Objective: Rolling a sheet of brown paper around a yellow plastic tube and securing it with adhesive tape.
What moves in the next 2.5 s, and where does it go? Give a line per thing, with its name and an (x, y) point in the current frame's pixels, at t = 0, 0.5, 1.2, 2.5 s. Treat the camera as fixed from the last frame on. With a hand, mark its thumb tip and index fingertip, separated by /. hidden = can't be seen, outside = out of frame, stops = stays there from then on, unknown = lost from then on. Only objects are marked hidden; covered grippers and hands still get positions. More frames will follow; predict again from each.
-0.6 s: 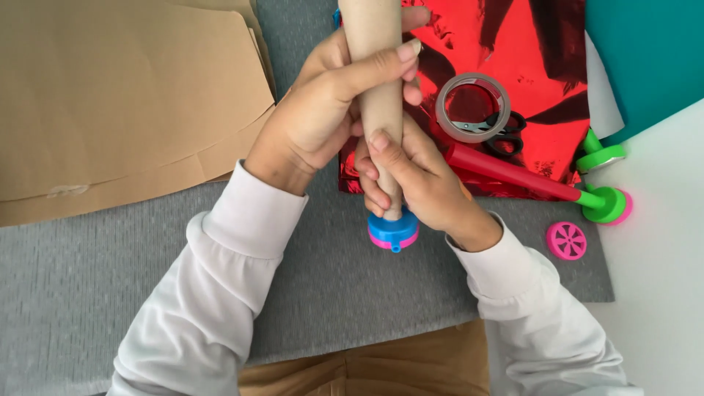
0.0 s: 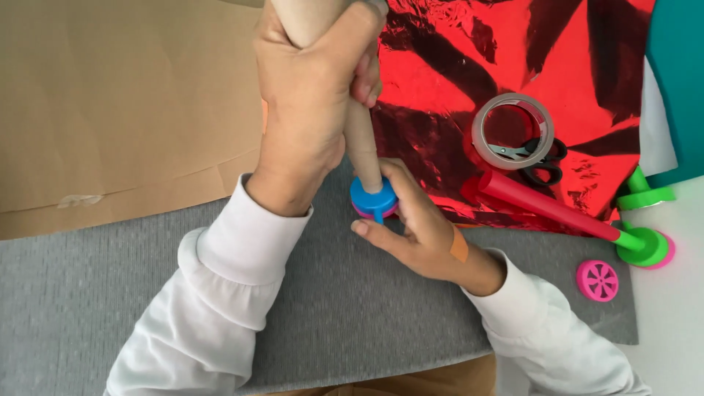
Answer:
brown paper-wrapped tube with blue and pink cap: (347, 82) (351, 82) (379, 118) (338, 141)
roll of clear adhesive tape: (513, 131) (513, 131) (513, 131) (373, 144)
left hand: (370, 13)/(357, 21) (382, 12)/(381, 41) (417, 63)/(432, 25) (364, 160)/(397, 137)
right hand: (360, 227)/(360, 164) (363, 227)/(355, 170) (392, 198)/(364, 192) (384, 205)/(381, 177)

